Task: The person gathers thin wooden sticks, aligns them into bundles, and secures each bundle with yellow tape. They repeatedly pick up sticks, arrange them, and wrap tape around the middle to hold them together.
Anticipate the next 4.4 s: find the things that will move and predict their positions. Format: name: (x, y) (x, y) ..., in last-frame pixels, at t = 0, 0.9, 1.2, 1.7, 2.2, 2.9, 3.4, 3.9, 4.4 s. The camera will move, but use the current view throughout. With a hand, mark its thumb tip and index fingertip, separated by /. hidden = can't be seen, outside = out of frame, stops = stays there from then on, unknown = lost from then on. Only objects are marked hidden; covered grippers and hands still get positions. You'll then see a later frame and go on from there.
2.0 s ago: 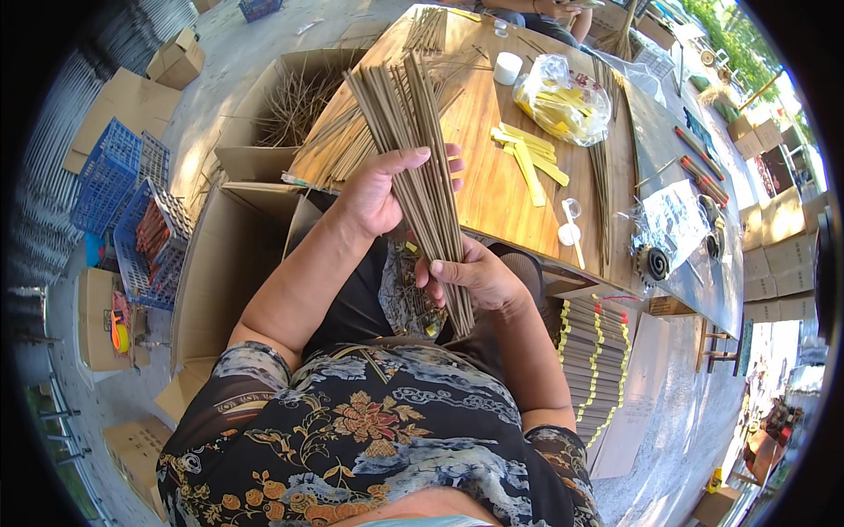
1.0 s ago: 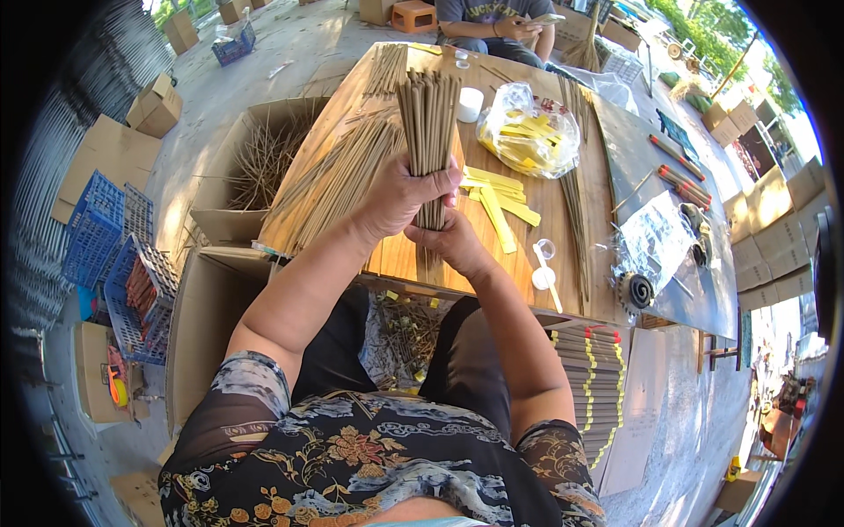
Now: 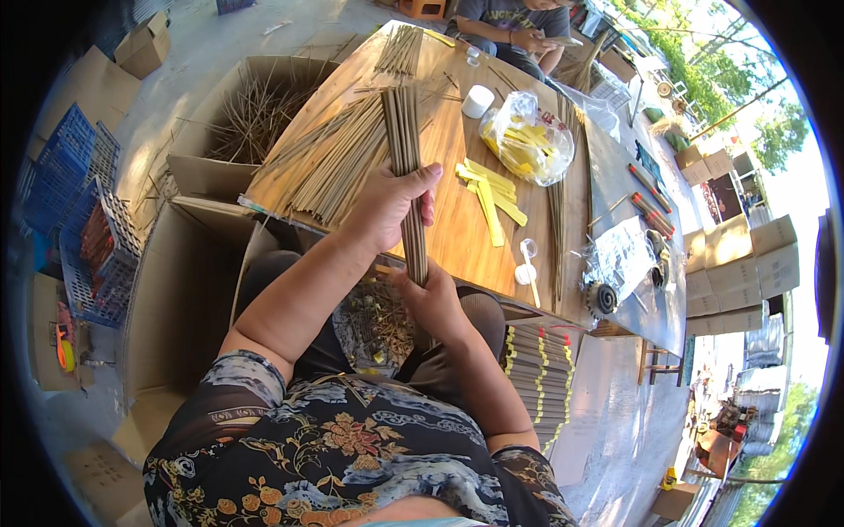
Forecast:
bundle of thin wooden sticks: (411, 211) (387, 222) (387, 218) (378, 221) (371, 221) (362, 222) (369, 222) (362, 221) (363, 214)
left hand: (435, 167)/(427, 179) (401, 162)/(399, 177) (400, 165)/(396, 179) (385, 153)/(384, 170) (371, 147)/(375, 168) (357, 146)/(357, 172) (370, 152)/(369, 172) (369, 153)/(378, 164) (370, 155)/(374, 165)
right hand: (399, 272)/(405, 285) (376, 272)/(383, 282) (383, 263)/(393, 265) (370, 261)/(380, 270) (364, 266)/(371, 277) (352, 275)/(366, 282) (357, 266)/(371, 275) (349, 258)/(361, 274) (349, 256)/(363, 262)

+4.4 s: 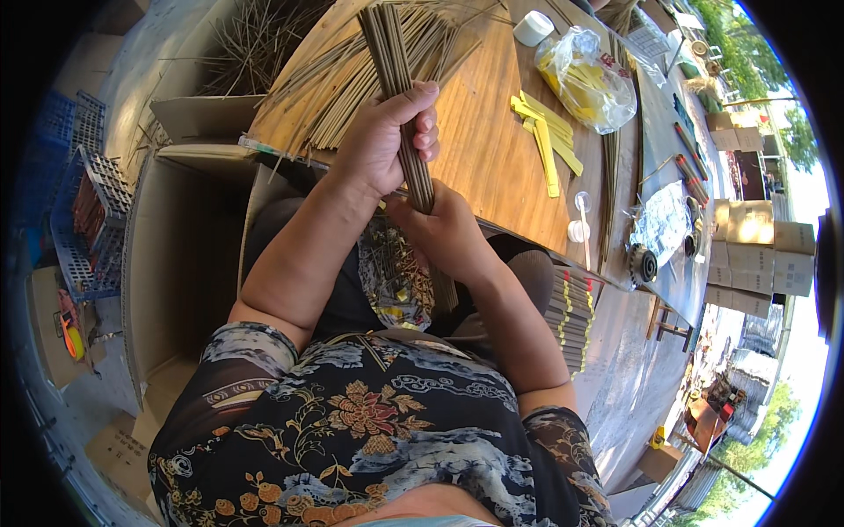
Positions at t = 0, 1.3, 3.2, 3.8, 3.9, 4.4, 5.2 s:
bundle of thin wooden sticks: (413, 158) (317, 125) (374, 143) (372, 145) (375, 147) (372, 146) (375, 157)
left hand: (425, 83)/(430, 95) (264, 36)/(275, 67) (378, 61)/(365, 86) (365, 53)/(371, 84) (366, 52)/(371, 85) (370, 55)/(373, 80) (363, 54)/(369, 82)
right hand: (391, 209)/(409, 216) (432, 156)/(445, 170) (369, 197)/(378, 204) (367, 206)/(381, 211) (366, 212)/(380, 223) (366, 209)/(382, 220) (375, 211)/(397, 231)

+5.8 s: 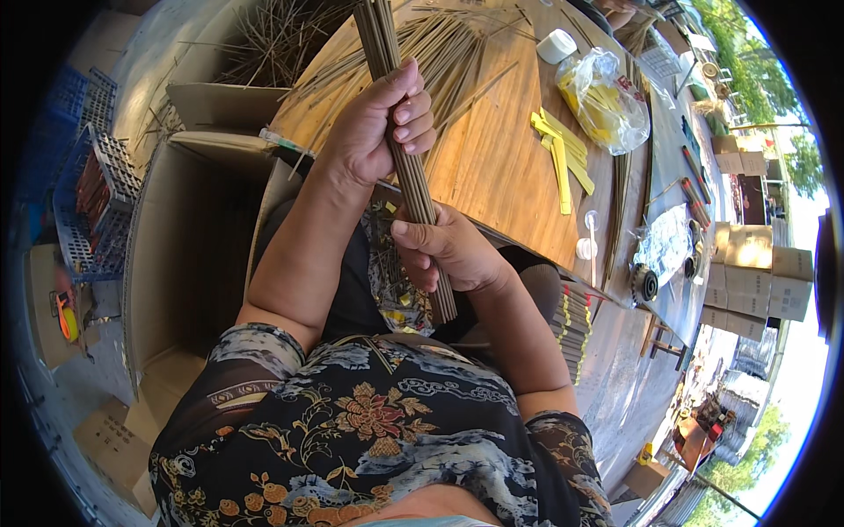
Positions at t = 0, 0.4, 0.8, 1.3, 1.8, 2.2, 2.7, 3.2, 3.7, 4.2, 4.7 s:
bundle of thin wooden sticks: (407, 161) (403, 158) (402, 156) (397, 154) (401, 156) (407, 145) (400, 160) (408, 144) (407, 148) (398, 138) (335, 130)
left hand: (411, 61)/(407, 95) (399, 58)/(397, 86) (396, 56)/(398, 83) (383, 50)/(389, 79) (390, 57)/(392, 84) (407, 61)/(405, 87) (388, 58)/(400, 83) (418, 70)/(414, 99) (415, 69)/(411, 98) (402, 63)/(399, 94) (274, 30)/(280, 62)
right hand: (395, 225)/(408, 238) (393, 225)/(408, 237) (392, 223)/(404, 231) (393, 219)/(409, 224) (391, 218)/(410, 221) (411, 201)/(433, 204) (386, 229)/(400, 237) (400, 197)/(419, 199) (396, 198)/(412, 205) (399, 190)/(418, 188) (453, 166)/(469, 174)

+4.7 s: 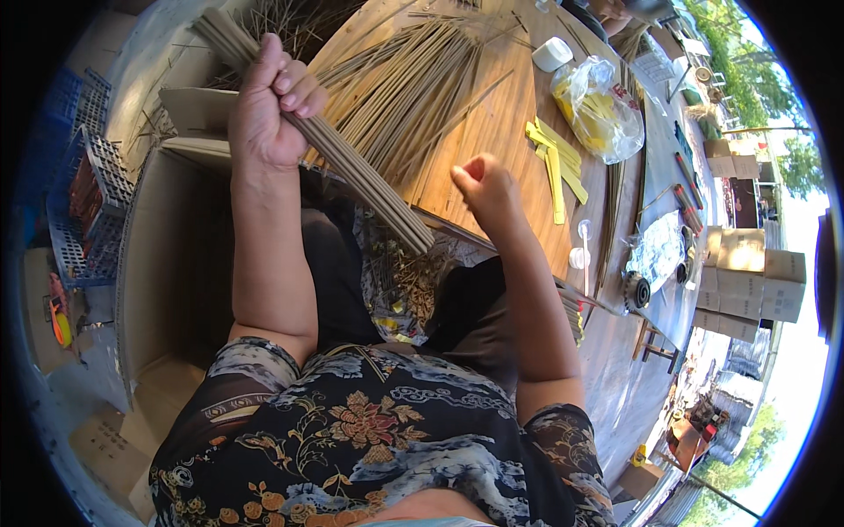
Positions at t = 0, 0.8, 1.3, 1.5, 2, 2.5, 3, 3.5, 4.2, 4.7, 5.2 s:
bundle of thin wooden sticks: (330, 142) (370, 145) (371, 150) (371, 147) (370, 146) (387, 149) (386, 154) (380, 156) (387, 163) stops
single thin wooden stick: (466, 112) (464, 129) (367, 95) (360, 104) hidden hidden hidden hidden hidden hidden hidden
left hand: (269, 36)/(275, 71) (351, 47)/(354, 80) (344, 48)/(356, 77) (341, 49)/(357, 76) (352, 49)/(351, 84) (401, 72)/(391, 94) (387, 63)/(388, 93) (370, 57)/(372, 88) (380, 61)/(383, 92) (378, 62)/(371, 99) (387, 63)/(381, 98)
right hand: (447, 177)/(463, 185) (457, 122)/(464, 122) (414, 184)/(417, 161) (406, 195)/(405, 166) (405, 208)/(397, 172) (368, 205)/(382, 211) (379, 200)/(397, 207) (374, 214)/(392, 220) (377, 224)/(397, 232) (375, 230)/(392, 243) (377, 223)/(397, 229)

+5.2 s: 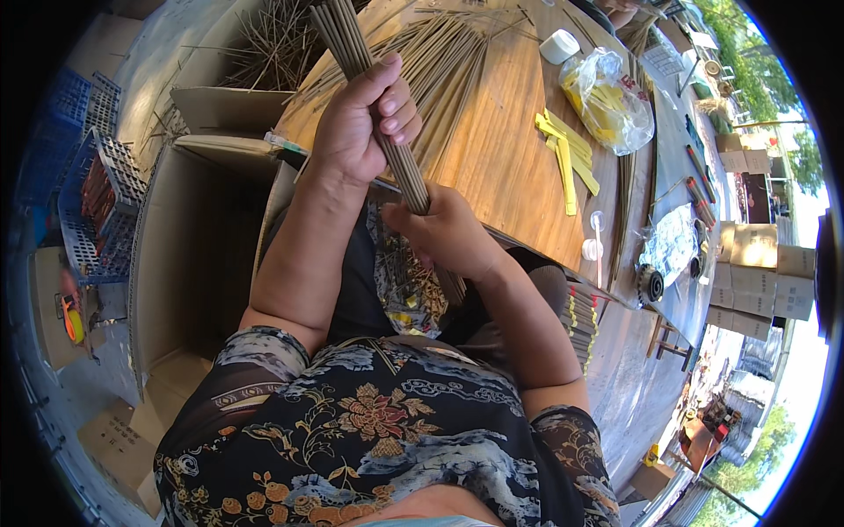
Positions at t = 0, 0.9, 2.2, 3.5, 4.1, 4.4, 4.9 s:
bundle of thin wooden sticks: (397, 153) (402, 151) (458, 165) (456, 232) (445, 229) (391, 174) (368, 150)
left hand: (394, 55)/(388, 89) (397, 57)/(396, 83) (451, 90)/(437, 81) (494, 147)/(481, 165) (446, 116)/(443, 161) (340, 62)/(349, 96) (318, 60)/(330, 90)
right hand: (388, 212)/(409, 219) (394, 209)/(407, 208) (434, 235)/(450, 242) (433, 290)/(452, 294) (423, 289)/(448, 297) (455, 294)/(459, 286) (460, 141)/(477, 151)

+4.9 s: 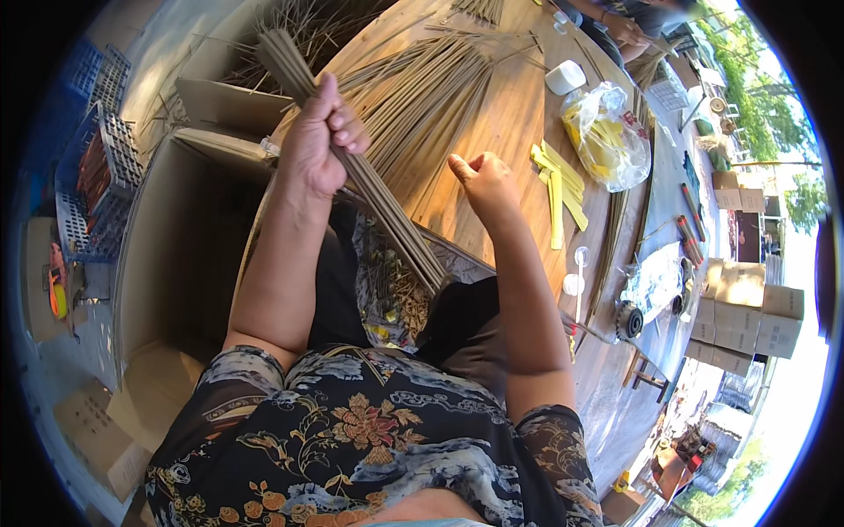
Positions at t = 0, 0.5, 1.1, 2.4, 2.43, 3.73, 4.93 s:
bundle of thin wooden sticks: (361, 171) (376, 184) (373, 187) (383, 193) (382, 193) (407, 230) (405, 260)
single thin wooden stick: (464, 142) (480, 159) (391, 182) hidden hidden hidden hidden
left hand: (322, 74)/(331, 105) (351, 88)/(359, 123) (354, 91)/(362, 128) (373, 99)/(370, 133) (375, 101)/(371, 134) (416, 120)/(405, 160) (399, 123)/(402, 165)
right hand: (454, 166)/(470, 178) (473, 185)/(481, 173) (412, 234)/(412, 205) (380, 237)/(386, 227) (373, 243)/(374, 240) (388, 266)/(406, 270) (392, 303)/(404, 299)

